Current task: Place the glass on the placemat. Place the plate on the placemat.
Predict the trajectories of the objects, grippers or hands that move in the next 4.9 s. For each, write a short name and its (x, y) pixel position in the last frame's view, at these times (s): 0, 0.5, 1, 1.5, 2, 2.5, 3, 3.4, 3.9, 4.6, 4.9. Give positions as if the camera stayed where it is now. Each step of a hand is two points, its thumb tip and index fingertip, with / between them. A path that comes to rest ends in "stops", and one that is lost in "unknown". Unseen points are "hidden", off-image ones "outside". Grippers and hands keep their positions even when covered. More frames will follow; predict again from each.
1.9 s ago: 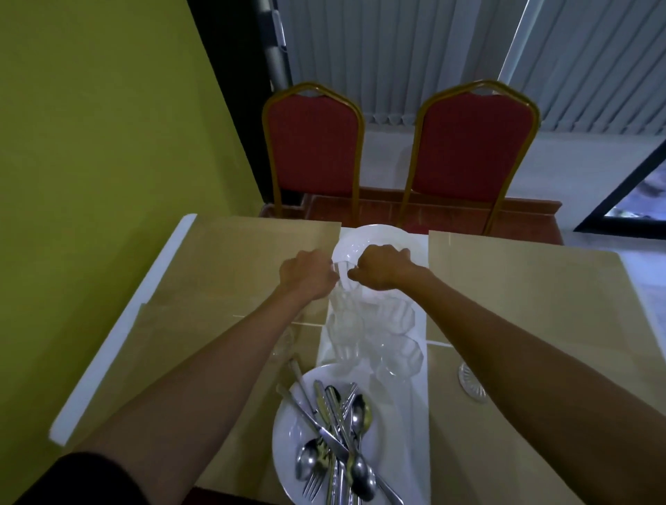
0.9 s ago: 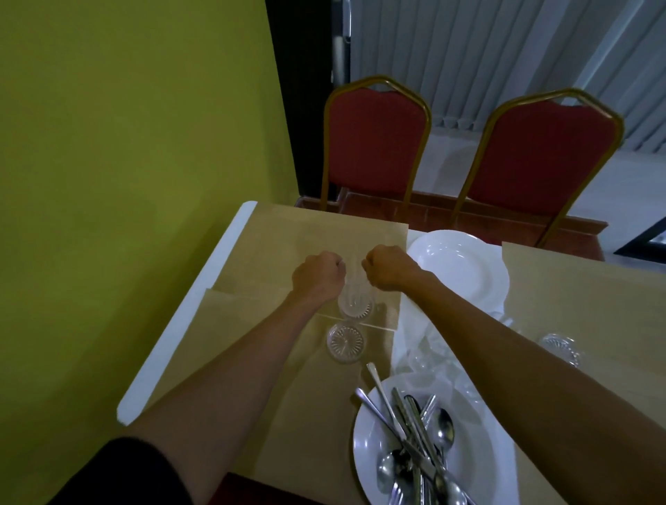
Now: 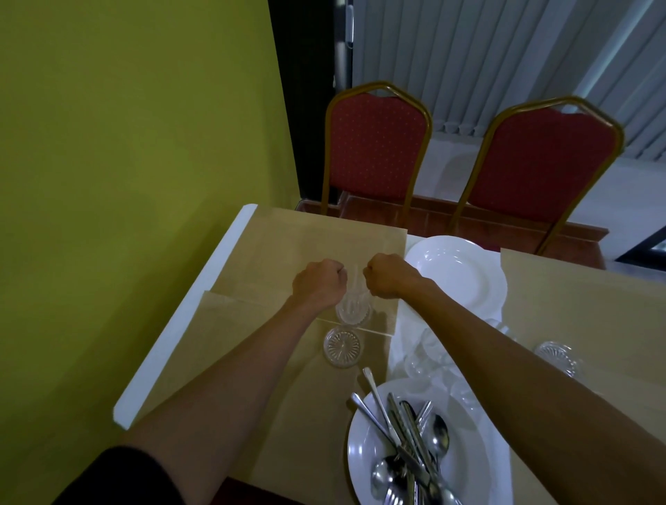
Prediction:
white round plate: (454, 275) (454, 275) (454, 275) (458, 278) (455, 279) (454, 234) (324, 187) (275, 230) (281, 249) (342, 249) (351, 250)
left hand: (343, 266)/(342, 281) (394, 261)/(399, 251) (427, 280)/(428, 274) (426, 279)/(412, 267) (418, 270)/(404, 267) (414, 225)/(402, 223) (271, 214)/(268, 193) (235, 255)/(236, 241) (242, 265)/(246, 256) (307, 260)/(307, 259) (315, 258)/(313, 250)
right hand: (368, 276)/(373, 284) (403, 265)/(412, 276) (480, 281)/(485, 292) (488, 283)/(506, 281) (499, 296)/(505, 294) (500, 258)/(502, 257) (382, 194)/(380, 199) (315, 233)/(323, 231) (313, 248)/(323, 244) (373, 249)/(386, 245) (386, 248)/(399, 244)

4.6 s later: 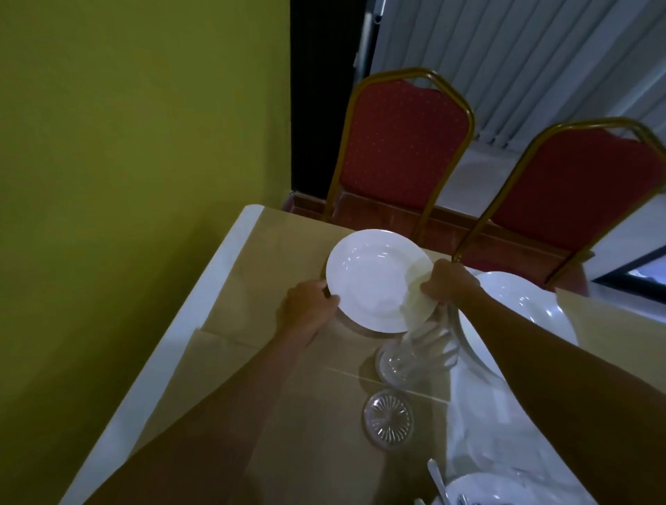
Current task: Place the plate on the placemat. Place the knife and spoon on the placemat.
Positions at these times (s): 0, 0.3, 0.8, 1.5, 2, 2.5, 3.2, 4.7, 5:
left hand: (340, 295)/(337, 291) (351, 294)/(344, 278) (339, 301)/(338, 298) outside/(405, 502) outside outside outside outside outside
right hand: (422, 285)/(435, 278) (438, 285)/(452, 279) (448, 285)/(455, 277) (519, 468)/(515, 477) outside outside outside outside outside

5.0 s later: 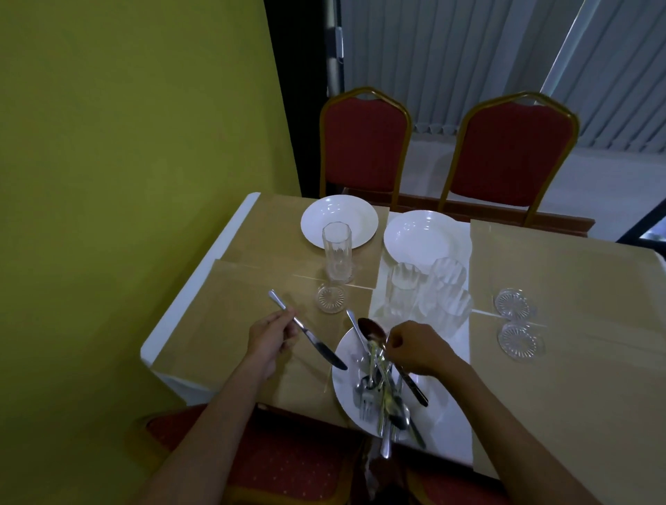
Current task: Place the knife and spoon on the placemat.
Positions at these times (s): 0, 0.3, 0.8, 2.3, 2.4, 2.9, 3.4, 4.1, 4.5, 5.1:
silver table knife: (307, 332) (266, 307) (238, 260) (238, 249) (238, 248) (240, 248) (238, 249) (261, 222) (284, 221) (292, 229)
silver spoon: (391, 358) (326, 306) (249, 243) (238, 204) (238, 206) (241, 206) (232, 195) stops
left hand: (297, 310)/(299, 320) (256, 287)/(261, 296) (236, 245)/(239, 253) (242, 232)/(240, 239) stops
right hand: (394, 352)/(400, 359) (334, 319)/(337, 315) (273, 255)/(268, 258) (260, 210)/(264, 215) (260, 208)/(264, 212) (260, 216)/(267, 223) (233, 222)/(247, 227) (277, 199)/(281, 203) (296, 203)/(310, 202) (297, 209)/(313, 205)

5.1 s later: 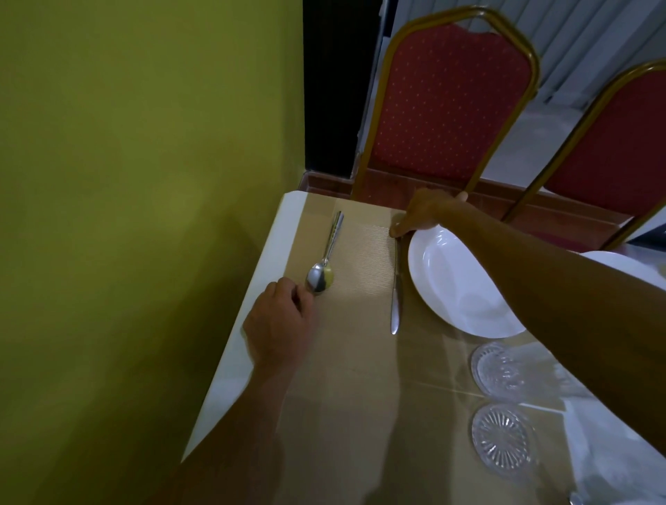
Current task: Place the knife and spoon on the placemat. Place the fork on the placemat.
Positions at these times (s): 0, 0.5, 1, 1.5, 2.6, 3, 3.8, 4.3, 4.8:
left hand: (300, 288)/(299, 303) (301, 289)/(299, 304) (293, 284)/(297, 304) (298, 284)/(297, 302) (297, 286)/(293, 304) (293, 313)/(297, 314) outside outside outside
right hand: (386, 236)/(412, 227) (388, 229)/(404, 225) (337, 205)/(345, 206) (327, 229)/(339, 212) (321, 222)/(335, 234) (431, 353)/(437, 367) outside outside outside

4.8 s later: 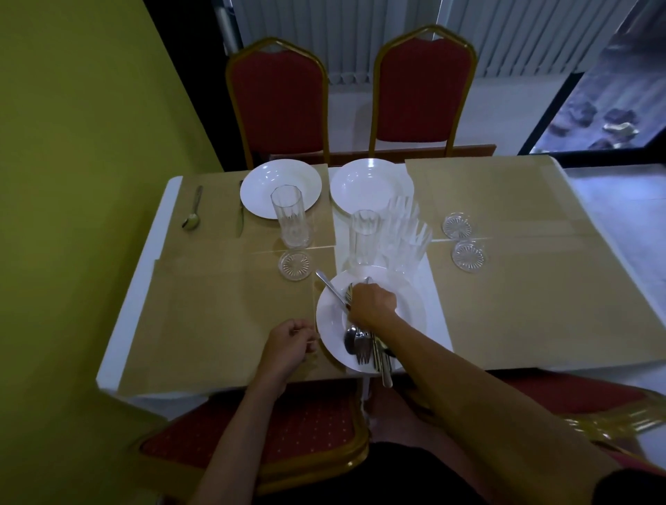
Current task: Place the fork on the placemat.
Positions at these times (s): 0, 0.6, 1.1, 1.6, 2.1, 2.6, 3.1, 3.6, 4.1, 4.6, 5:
silver fork: hidden (336, 314) (245, 273) (217, 228) (216, 205) stops
left hand: (308, 332)/(315, 330) (295, 314)/(300, 312) (206, 278)/(213, 275) (182, 245)/(179, 236) stops
right hand: (355, 312)/(355, 301) (336, 309)/(341, 315) (240, 267)/(242, 273) (212, 220)/(218, 226) (214, 197)/(218, 201) (215, 198)/(220, 202) (216, 200)/(219, 203) (216, 200)/(219, 202) (216, 199)/(220, 201) (216, 198)/(222, 200) (204, 202)/(214, 207)

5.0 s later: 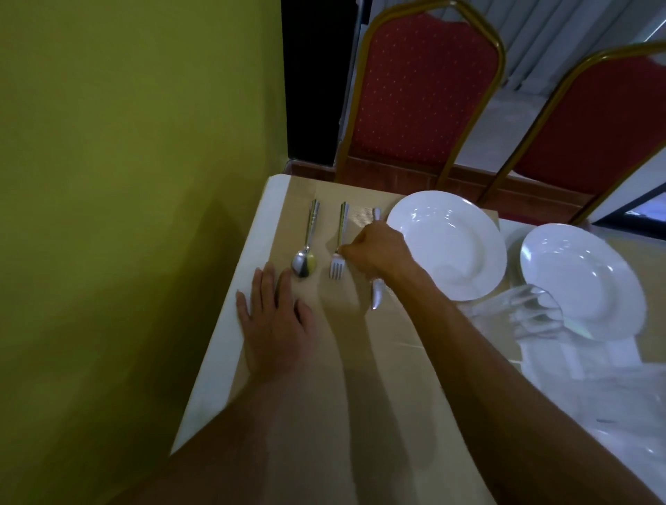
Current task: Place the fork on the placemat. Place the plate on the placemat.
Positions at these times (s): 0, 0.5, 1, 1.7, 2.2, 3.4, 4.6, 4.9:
white round plate: (583, 281) (583, 281) (583, 281) (583, 281) (583, 281) (583, 281) (573, 282) (562, 281)
left hand: (297, 305)/(284, 275) (363, 357)/(352, 343) (634, 494)/(623, 475) outside outside/(665, 357) outside (573, 297)/(568, 296) (560, 287)/(536, 290)
right hand: (341, 246)/(353, 257) (422, 360)/(410, 362) outside outside outside outside (633, 295)/(633, 288) (634, 294)/(633, 289)

